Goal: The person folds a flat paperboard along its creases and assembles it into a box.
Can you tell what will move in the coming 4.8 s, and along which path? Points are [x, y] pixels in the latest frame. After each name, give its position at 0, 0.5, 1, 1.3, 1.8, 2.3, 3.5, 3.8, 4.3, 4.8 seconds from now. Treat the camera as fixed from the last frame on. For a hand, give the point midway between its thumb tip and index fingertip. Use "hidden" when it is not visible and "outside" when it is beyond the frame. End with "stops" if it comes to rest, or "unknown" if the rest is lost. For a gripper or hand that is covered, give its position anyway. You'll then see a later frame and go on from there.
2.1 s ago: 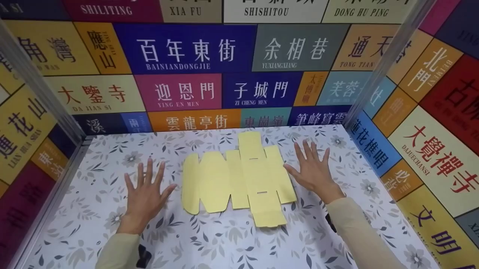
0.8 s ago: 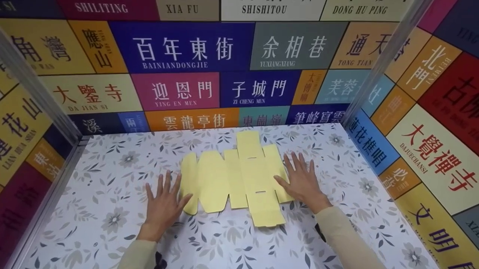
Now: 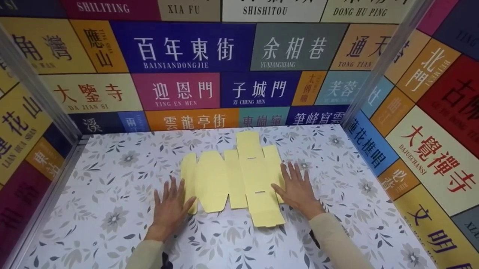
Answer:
yellow paperboard box blank: [237, 179] [237, 179] [237, 179] [237, 179] [237, 179] [237, 180] [236, 179] [236, 175] [237, 171] [236, 169]
left hand: [194, 186] [193, 186] [192, 189] [191, 191] [192, 191] [190, 190] [186, 193] [189, 195] [196, 200] [199, 201]
right hand: [283, 171] [282, 174] [284, 176] [286, 176] [286, 176] [287, 171] [286, 160] [287, 152] [285, 143] [278, 137]

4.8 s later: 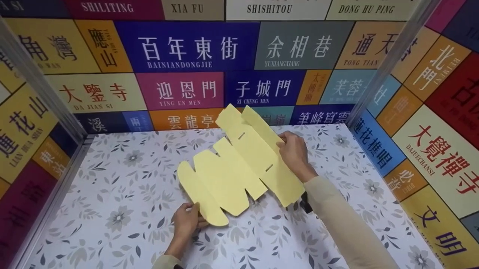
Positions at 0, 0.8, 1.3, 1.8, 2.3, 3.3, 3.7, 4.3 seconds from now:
left hand: [203, 200] [210, 206] [220, 213] [230, 215] [238, 220] [246, 221] [246, 221] [247, 213]
right hand: [282, 137] [279, 129] [276, 126] [271, 124] [267, 123] [257, 126] stops

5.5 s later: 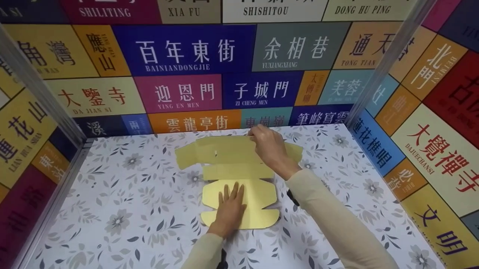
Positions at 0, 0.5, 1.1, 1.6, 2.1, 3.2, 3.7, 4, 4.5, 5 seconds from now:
right hand: [255, 134] [255, 138] [256, 140] [257, 143] [256, 147] [256, 153] [256, 161] [258, 164] [252, 163] [246, 157]

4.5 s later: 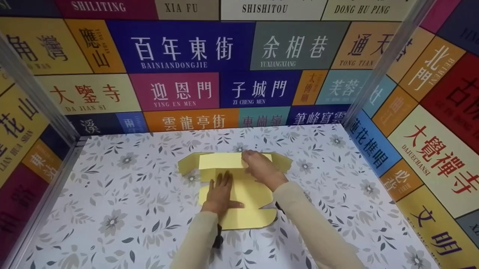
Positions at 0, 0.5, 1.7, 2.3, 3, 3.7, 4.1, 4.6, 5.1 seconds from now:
left hand: [242, 186] [242, 186] [230, 180] [221, 168] [225, 169] [207, 172] [206, 173] [210, 170] [218, 169]

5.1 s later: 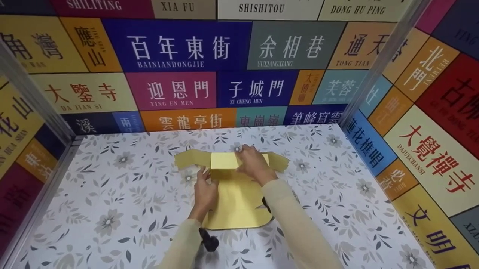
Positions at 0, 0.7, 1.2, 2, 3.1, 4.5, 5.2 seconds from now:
left hand: [215, 169] [211, 172] [182, 174] [185, 166] [198, 180] [208, 181] [213, 179]

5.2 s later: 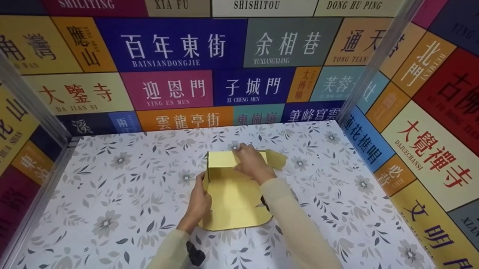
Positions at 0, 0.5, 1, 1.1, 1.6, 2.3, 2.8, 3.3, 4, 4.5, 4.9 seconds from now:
left hand: [211, 178] [211, 169] [213, 166] [214, 166] [219, 163] [215, 161] [217, 163] [217, 163] [216, 161] [224, 151] [236, 154]

